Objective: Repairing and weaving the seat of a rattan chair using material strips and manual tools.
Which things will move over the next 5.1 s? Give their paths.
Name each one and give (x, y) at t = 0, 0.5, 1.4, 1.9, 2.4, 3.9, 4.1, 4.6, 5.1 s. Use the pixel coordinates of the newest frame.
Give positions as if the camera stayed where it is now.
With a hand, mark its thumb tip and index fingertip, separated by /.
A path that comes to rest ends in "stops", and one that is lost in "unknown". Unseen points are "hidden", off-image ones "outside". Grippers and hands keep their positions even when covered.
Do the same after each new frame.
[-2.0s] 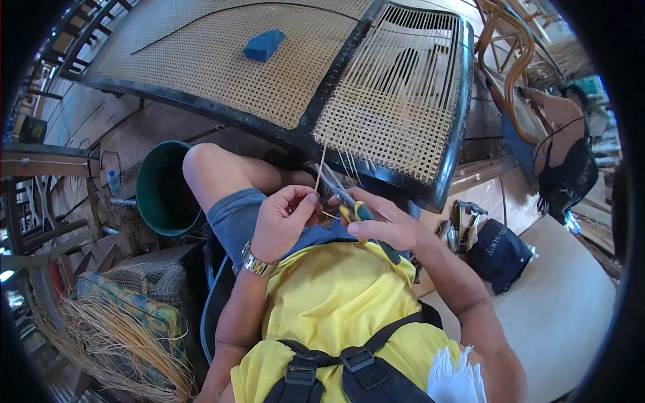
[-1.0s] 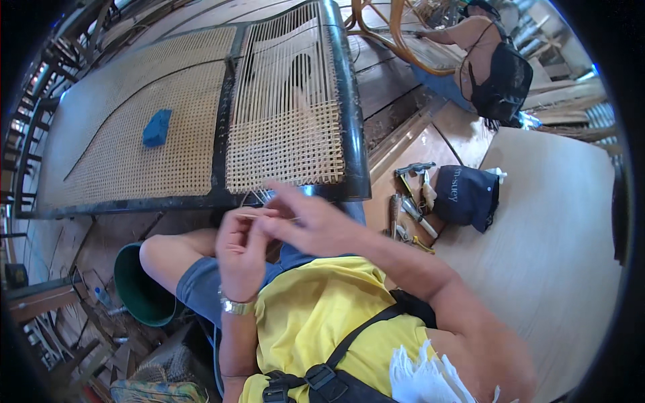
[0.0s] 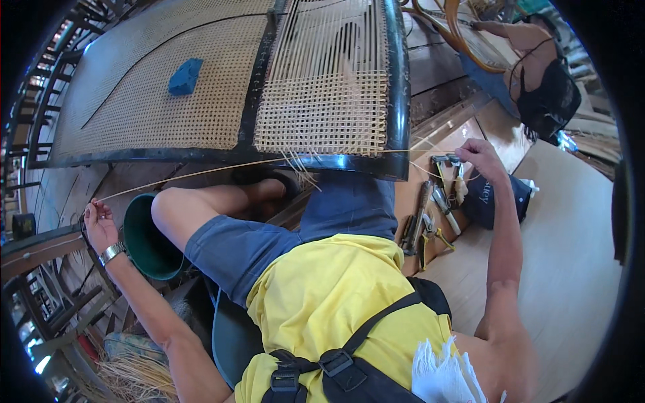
single rattan strip: (272, 160) (244, 162) (160, 175) (216, 164) (244, 151) (205, 170) (201, 166) (198, 165) (217, 260)
left hand: (91, 206)/(91, 203) (84, 217)/(85, 216) (59, 271)/(63, 270) (233, 171)/(242, 163) (139, 170)/(142, 165) (92, 223)/(91, 222) (89, 221)/(90, 222) (85, 228)/(86, 229) (59, 233)/(65, 221)
right hand: (457, 152)/(461, 157) (454, 136)/(460, 141) (370, 119)/(365, 119) (253, 177)/(248, 176) (362, 139)/(359, 139) (477, 113)/(483, 119) (490, 111)/(499, 123) (492, 106)/(500, 117) unknown

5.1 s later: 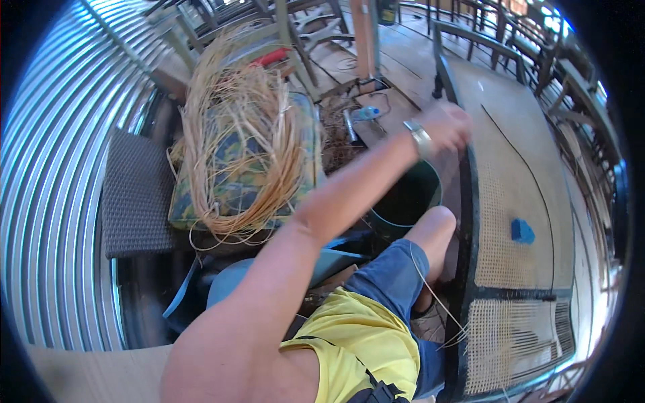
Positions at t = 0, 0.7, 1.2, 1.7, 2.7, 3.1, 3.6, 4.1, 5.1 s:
single rattan strip: (428, 287) (465, 291) (279, 233) (171, 189) hidden hidden hidden hidden hidden
bundle of rattan strips: (242, 136) (242, 136) (242, 136) (242, 136) (252, 129) (251, 147) stops
left hand: (476, 123)/(479, 130) (477, 289)/(459, 304) (207, 1)/(207, 7) (171, 190)/(170, 198) (282, 176)/(266, 172) (261, 176)/(265, 178) (256, 177)/(263, 179) (258, 181)/(264, 181) (250, 184)/(257, 184)

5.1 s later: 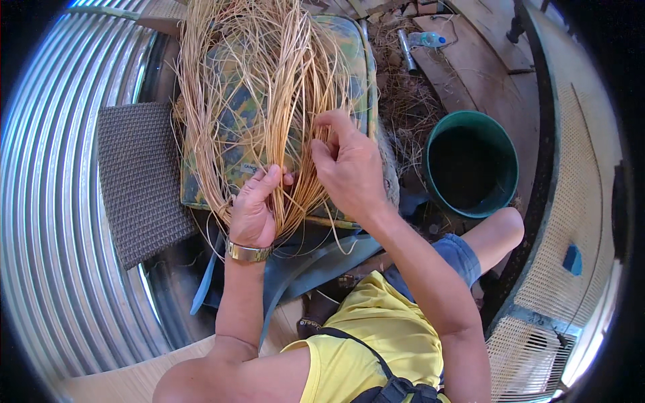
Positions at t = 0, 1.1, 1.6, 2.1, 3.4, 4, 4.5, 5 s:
single rattan strip: hidden (467, 227) (375, 259) (470, 342) (523, 315) (528, 361) (571, 305) (568, 324)
bundle of rattan strips: (264, 111) (268, 113) (279, 114) (320, 96) stops
blue sponge: (572, 260) (572, 260) (572, 260) (572, 260) (572, 260) (572, 276) (545, 366) (539, 380)
left hand: (270, 170)/(279, 167) (324, 189)/(299, 176) (321, 192)/(287, 168) (440, 324)/(437, 321) (512, 287)/(506, 282) (562, 244)/(566, 240) (578, 111)/(574, 105) (588, 219)/(599, 201)
right hand: (319, 142)/(322, 136) (502, 207)/(498, 213) (554, 373)/(557, 366) outside (576, 294)/(588, 292) (578, 281)/(578, 265) (542, 371)/(544, 367) (527, 393)/(539, 387)

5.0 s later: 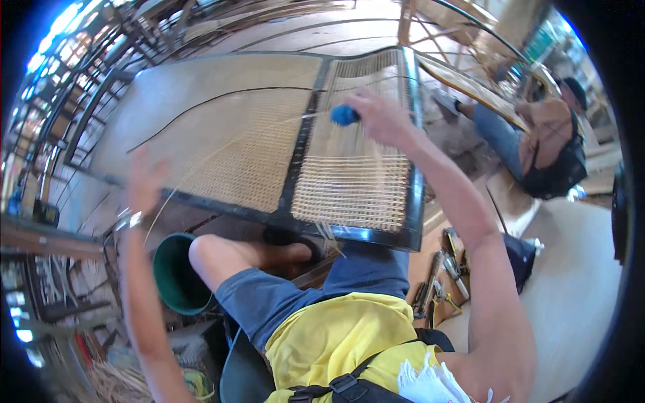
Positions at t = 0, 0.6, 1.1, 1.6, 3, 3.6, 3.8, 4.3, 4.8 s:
single rattan strip: (262, 128) (249, 155) (204, 180) (50, 282) (362, 225) (315, 233) (317, 232) (314, 232) (482, 177)
blue sponge: (345, 115) (289, 134) (287, 135) (259, 147) (270, 142) stops
left hand: (176, 156)/(163, 142) (219, 160)/(227, 186) (127, 237)/(130, 234) (56, 310)/(58, 309) (278, 239)/(276, 244) (199, 258)/(198, 262) (182, 260)/(182, 265) (179, 259)/(181, 264) (311, 230)/(307, 183)
right hand: (372, 116)/(356, 104) (303, 134)/(287, 126) (300, 132)/(285, 129) (264, 159)/(259, 136) (433, 214)/(434, 216) (421, 209)/(425, 212) (419, 209)/(422, 212) (421, 207)/(424, 209) (479, 206)/(474, 202)

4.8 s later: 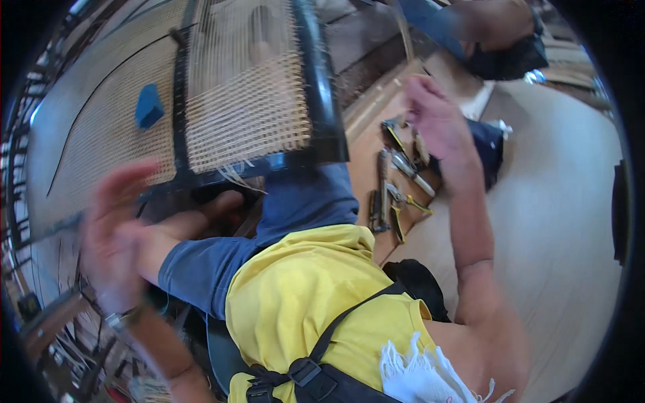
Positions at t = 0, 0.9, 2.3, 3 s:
single rattan strip: (407, 45) (325, 124) (271, 186) (254, 184)
left hand: (136, 229)/(133, 160) (169, 260)/(174, 259) (257, 178)/(262, 170) (260, 186)/(271, 182)
right hand: (413, 83)/(406, 80) (447, 54)/(444, 59) (281, 193)/(280, 196) (271, 191)/(271, 192)

